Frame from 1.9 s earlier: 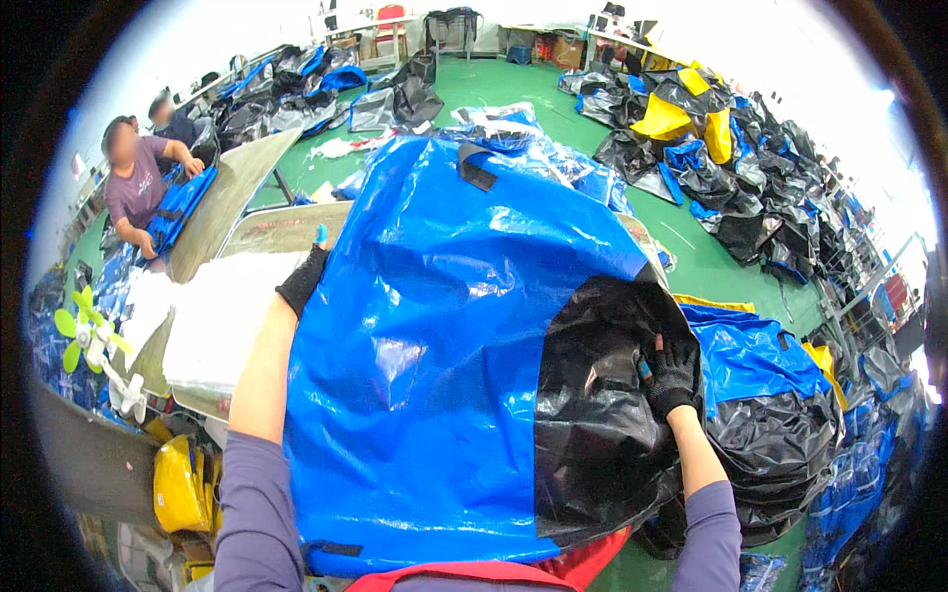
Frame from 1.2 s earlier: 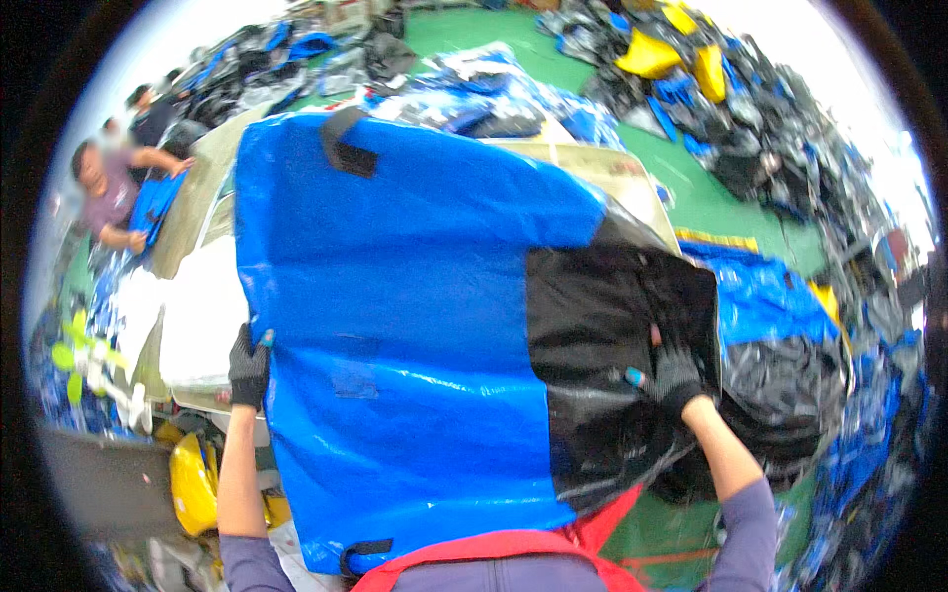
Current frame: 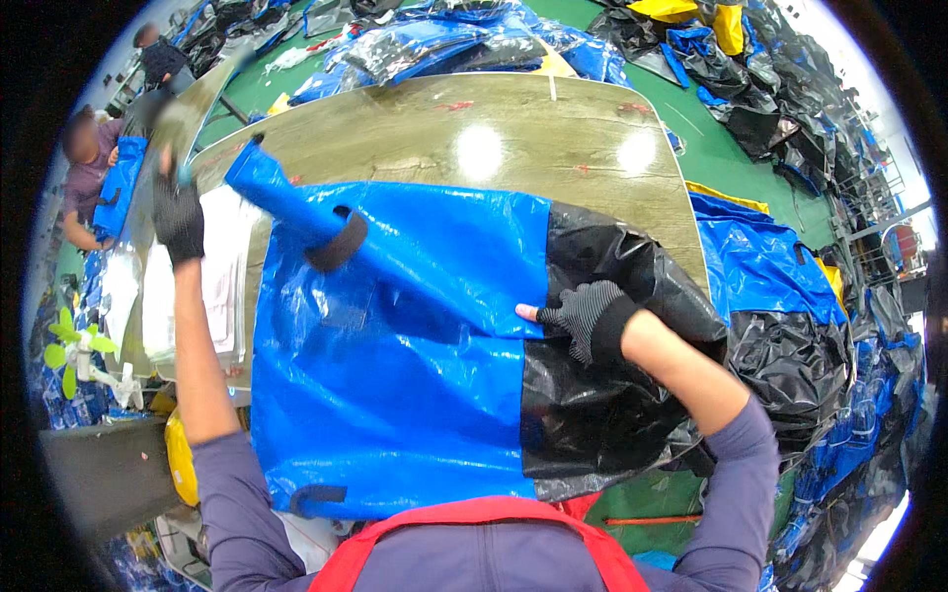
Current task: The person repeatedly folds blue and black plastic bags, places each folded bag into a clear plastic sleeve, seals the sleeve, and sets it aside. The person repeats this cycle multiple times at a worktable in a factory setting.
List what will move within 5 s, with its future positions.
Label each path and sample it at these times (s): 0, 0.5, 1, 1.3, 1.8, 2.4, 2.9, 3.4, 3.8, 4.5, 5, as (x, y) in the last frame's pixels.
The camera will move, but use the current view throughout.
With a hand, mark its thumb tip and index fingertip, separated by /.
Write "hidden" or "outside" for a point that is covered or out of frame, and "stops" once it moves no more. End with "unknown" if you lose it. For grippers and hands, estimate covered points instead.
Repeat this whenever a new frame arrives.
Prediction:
blue and black plastic bag: (467, 340) (477, 347) (481, 311) (496, 328) (489, 301) (446, 304) (493, 309) (507, 318) (507, 310) (481, 310) (500, 301)
left hand: (269, 204)/(273, 197) (328, 304)/(316, 258) (471, 268)/(473, 217) (540, 261)/(544, 214) (504, 385)/(537, 354) (244, 364)/(249, 359) (304, 320)/(307, 298) (506, 347)/(541, 325) (398, 388)/(427, 351) (293, 314)/(281, 327) (394, 240)/(396, 196)
right hand: (573, 338)/(524, 312) (613, 298)/(622, 264) (594, 234)/(601, 182) (655, 423)/(642, 375) (590, 271)/(607, 268) (613, 279)/(626, 273) (611, 304)/(629, 287) (624, 395)/(634, 370) (589, 262)/(609, 241) (616, 256)/(645, 259) (595, 258)/(628, 255)

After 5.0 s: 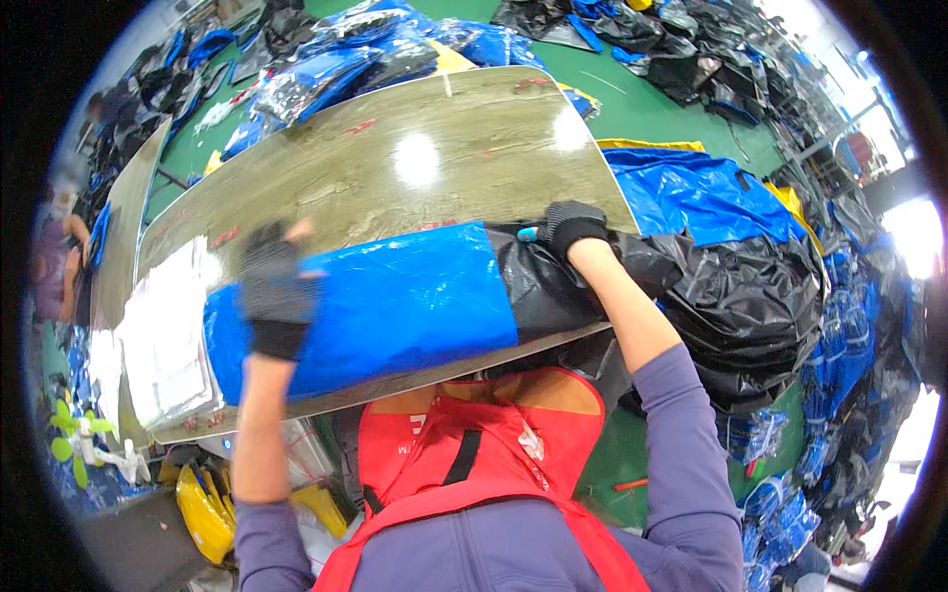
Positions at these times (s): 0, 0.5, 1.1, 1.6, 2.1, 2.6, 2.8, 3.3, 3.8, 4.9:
blue and black plastic bag: (437, 296) (456, 297) (384, 325) (381, 319) (385, 317) (385, 320) (385, 316) (374, 333) (454, 294) (497, 244)
left hand: (319, 263)/(313, 224) (536, 306)/(521, 234) (530, 315)/(526, 271) (383, 310)/(394, 264) (416, 335)/(420, 287) (296, 331)/(270, 285) (257, 336)/(225, 316) (240, 315)/(263, 286) (524, 328)/(543, 284) (424, 310)/(397, 280)
right hand: (516, 233)/(551, 222) (617, 244)/(640, 232) (497, 332)/(495, 294) (483, 335)/(472, 289) (447, 277)/(477, 218) (390, 314)/(406, 268) (345, 319)/(343, 270) (402, 369)/(382, 346) (408, 367)/(405, 331) (549, 291)/(542, 275)

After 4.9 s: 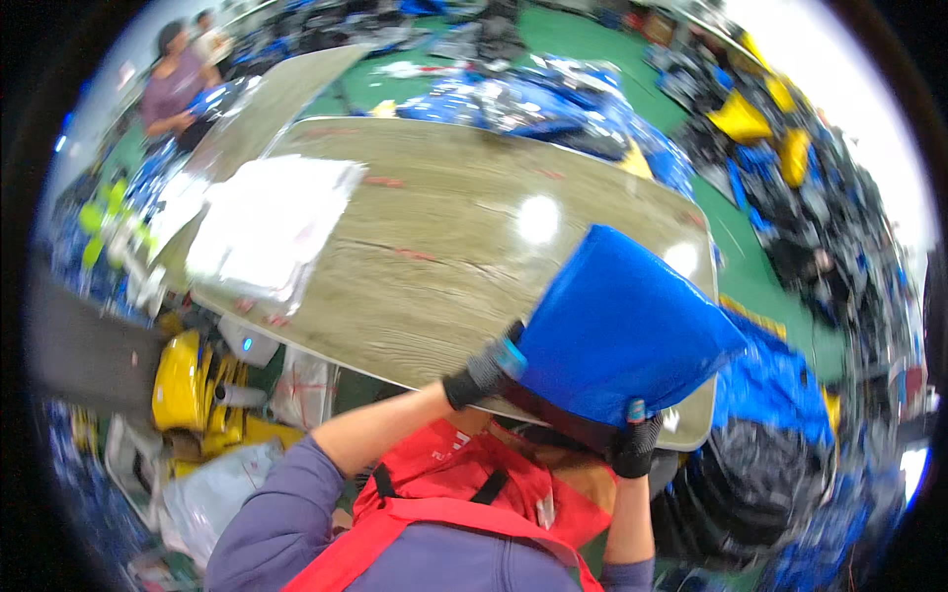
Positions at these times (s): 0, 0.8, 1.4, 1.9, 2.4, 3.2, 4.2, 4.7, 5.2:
blue and black plastic bag: (619, 337) (557, 353) (565, 411) (535, 397) (445, 418) (454, 420) (451, 430) (452, 433) (456, 439)
clear plastic sleeve: hidden (375, 228) (452, 280) (460, 291) (437, 286) (472, 283) (483, 301) (489, 303) (496, 350)
left hand: (536, 355)/(519, 317) (382, 266)/(376, 263) (465, 337)/(459, 324) (463, 316)/(457, 313) (422, 369)/(421, 360) (432, 376)/(438, 343) (403, 346)/(412, 341) (406, 355)/(414, 348) (425, 407)/(415, 374)
right hand: (640, 394)/(635, 380) (605, 377)/(599, 368) (620, 414)/(612, 403) (580, 410)/(585, 388) (504, 332)/(499, 346) (545, 367)/(534, 371) (545, 397)/(545, 387) (537, 419)/(537, 410) (506, 426)/(522, 406)

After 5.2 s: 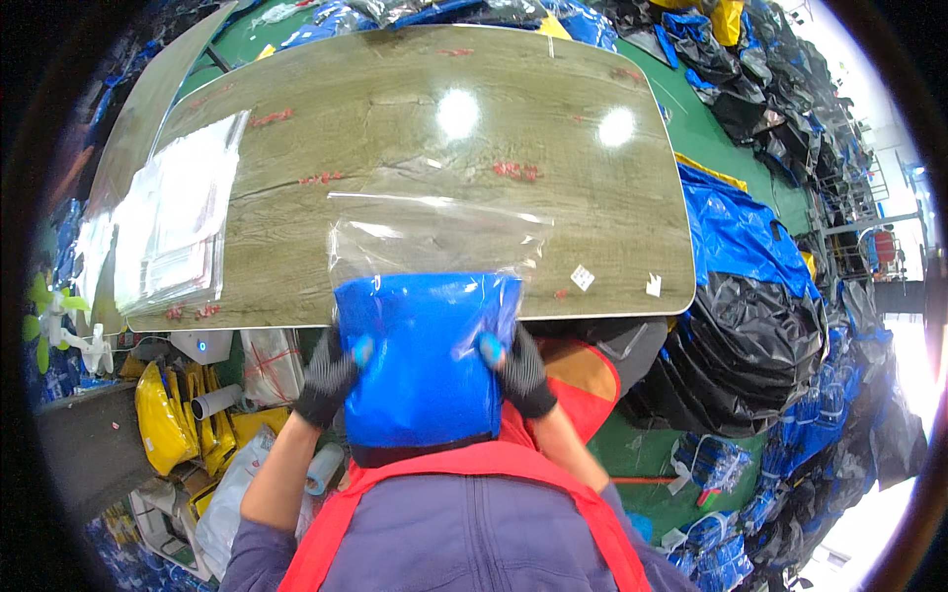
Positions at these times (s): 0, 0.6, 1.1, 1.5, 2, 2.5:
blue and black plastic bag: (424, 364) (466, 358) (453, 358) (458, 350) (467, 365) (446, 360)
clear plastic sleeve: (437, 252) (481, 250) (472, 255) (466, 273) (479, 289) (453, 295)
left hand: (378, 340)/(360, 306) (384, 328)/(377, 311) (413, 327)/(378, 263) (408, 409)/(403, 383) (415, 410)/(415, 362) (388, 354)/(388, 326)
right hand: (472, 334)/(485, 305) (518, 365)/(511, 360) (526, 350)/(506, 345) (489, 417)/(498, 392) (523, 391)/(525, 354) (497, 437)/(496, 386)

